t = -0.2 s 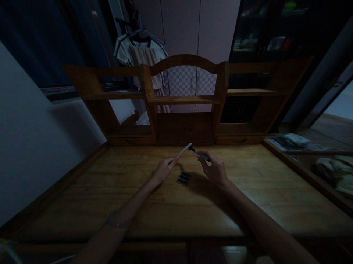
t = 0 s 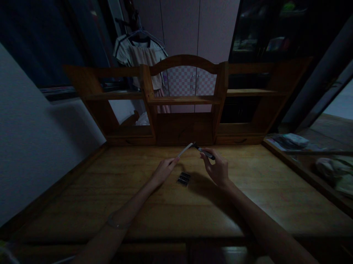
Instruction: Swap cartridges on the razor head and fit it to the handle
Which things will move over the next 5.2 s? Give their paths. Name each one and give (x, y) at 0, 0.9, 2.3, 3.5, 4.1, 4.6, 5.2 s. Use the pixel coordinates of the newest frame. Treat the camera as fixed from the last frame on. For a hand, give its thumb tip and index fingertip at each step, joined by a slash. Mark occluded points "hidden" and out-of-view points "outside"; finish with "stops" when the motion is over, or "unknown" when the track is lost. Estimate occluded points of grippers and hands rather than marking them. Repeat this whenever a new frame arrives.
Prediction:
black and silver razor handle: (205, 153) (198, 156) (201, 154) (204, 152) stops
left hand: (179, 159)/(180, 164) (179, 160)/(181, 163) (178, 158)/(176, 169) (177, 158)/(178, 164) (176, 157)/(175, 163) (174, 157)/(173, 162) (179, 160)/(178, 165)
right hand: (203, 155)/(203, 151) (198, 159)/(196, 154) (202, 157)/(200, 154) stops

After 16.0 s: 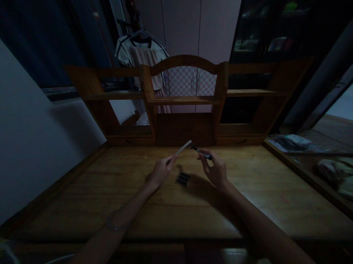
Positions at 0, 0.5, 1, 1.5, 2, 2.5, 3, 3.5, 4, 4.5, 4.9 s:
black and silver razor handle: (202, 153) (201, 153) (201, 152) (201, 153) (203, 153) (204, 152) (205, 152) (205, 153) (206, 154) (205, 154) (211, 150)
right hand: (202, 157)/(200, 151) (201, 157)/(198, 150) (201, 157)/(198, 150) (201, 157)/(199, 151) (201, 157)/(200, 151) (203, 155)/(202, 151) (204, 155)/(204, 151) (203, 155)/(205, 154) (203, 155)/(203, 153) (203, 156)/(202, 153) (215, 147)/(209, 150)

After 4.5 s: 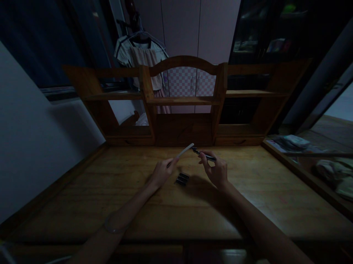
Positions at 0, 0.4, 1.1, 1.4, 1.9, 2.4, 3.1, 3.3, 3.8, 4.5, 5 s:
right hand: (202, 157)/(201, 154) (214, 147)/(209, 150) (214, 148)/(208, 151) (215, 148)/(209, 151) (214, 148)/(207, 151) (212, 148)/(206, 151) (211, 148)/(204, 150) (211, 149)/(204, 151) (212, 148)/(205, 152) (212, 148)/(206, 152) (209, 147)/(206, 151)

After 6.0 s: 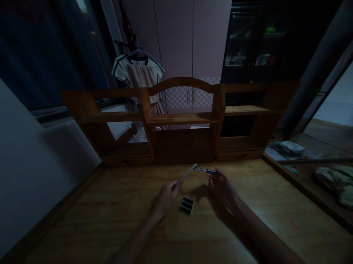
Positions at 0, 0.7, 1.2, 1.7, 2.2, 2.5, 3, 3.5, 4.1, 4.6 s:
black and silver razor handle: (210, 172) (209, 173) (208, 171) (206, 179) (204, 180) (203, 182) (202, 179) (203, 179) (205, 179) (208, 176)
right hand: (215, 169)/(214, 172) (214, 171)/(212, 172) (213, 170)/(208, 173) (204, 183)/(200, 176) (203, 183)/(198, 176) (202, 185)/(196, 177) (203, 184)/(198, 177) (204, 183)/(198, 176) (205, 182)/(199, 176) (208, 178)/(204, 172)

